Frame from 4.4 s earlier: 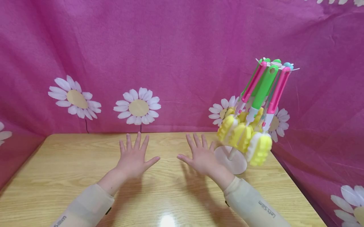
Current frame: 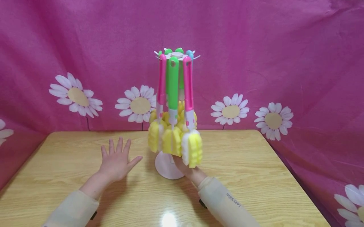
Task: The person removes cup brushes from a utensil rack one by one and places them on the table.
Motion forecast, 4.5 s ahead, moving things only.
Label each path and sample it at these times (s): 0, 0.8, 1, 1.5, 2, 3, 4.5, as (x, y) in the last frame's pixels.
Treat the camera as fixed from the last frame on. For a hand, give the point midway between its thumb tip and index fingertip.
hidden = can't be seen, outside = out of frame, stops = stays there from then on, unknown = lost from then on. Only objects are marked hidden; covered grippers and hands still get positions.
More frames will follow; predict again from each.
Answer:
pink-handled sponge cup brush: (194, 114) (194, 114) (194, 114) (194, 114) (193, 114) (200, 114) (213, 152)

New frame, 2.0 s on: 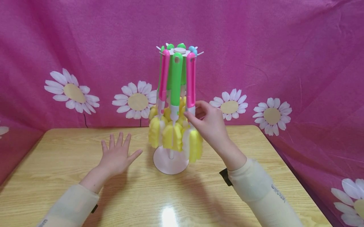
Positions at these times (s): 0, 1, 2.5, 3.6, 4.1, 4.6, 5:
pink-handled sponge cup brush: (191, 110) (198, 110) (211, 149) (205, 162) stops
right hand: (189, 112) (195, 112) (211, 142) (204, 155) (202, 156) (204, 154) (207, 132)

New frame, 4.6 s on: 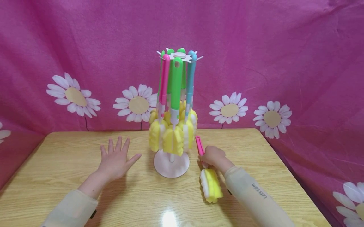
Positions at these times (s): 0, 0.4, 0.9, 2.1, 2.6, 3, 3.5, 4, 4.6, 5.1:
blue-handled sponge cup brush: (188, 107) (188, 107) (188, 107) (188, 107) (188, 107) (189, 108) (191, 108) (196, 108) (209, 112) (231, 114)
right hand: (204, 156) (207, 135) (204, 114) (188, 110) (188, 111) (189, 111) (191, 112) (195, 111) (207, 114) (228, 114)

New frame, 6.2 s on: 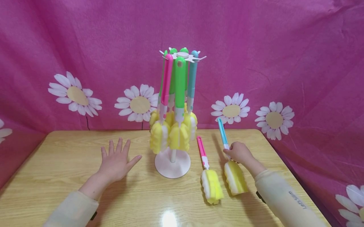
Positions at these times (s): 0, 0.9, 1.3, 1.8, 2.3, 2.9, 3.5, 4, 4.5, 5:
blue-handled sponge cup brush: (228, 154) (223, 166) stops
blue-handled sponge cup brush: (191, 102) (191, 102) (191, 102) (190, 102) (195, 100) (210, 104) (230, 119) (238, 141) (239, 160) (236, 163)
right hand: (227, 152) (220, 151) (205, 108) (189, 104) (197, 104) (209, 106) (228, 118) (235, 140) (237, 155) (234, 154)

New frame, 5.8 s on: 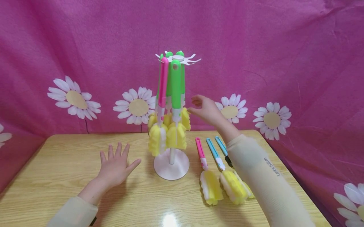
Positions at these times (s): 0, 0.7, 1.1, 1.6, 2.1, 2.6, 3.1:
green-handled sponge cup brush: (183, 100) (183, 99) (184, 97) (185, 93) (199, 93) (218, 108) (235, 129)
right hand: (192, 105) (184, 103) (184, 102) (186, 97) (200, 98) (217, 111) (235, 132)

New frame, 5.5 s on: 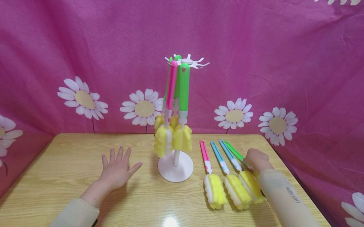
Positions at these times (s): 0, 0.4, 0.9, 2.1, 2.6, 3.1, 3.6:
pink-handled sponge cup brush: (168, 113) (168, 113) (168, 113) (164, 113) (161, 112) (151, 114) (131, 123)
left hand: (140, 152) (146, 142) (164, 119) (170, 116) (166, 115) (157, 116) (139, 124)

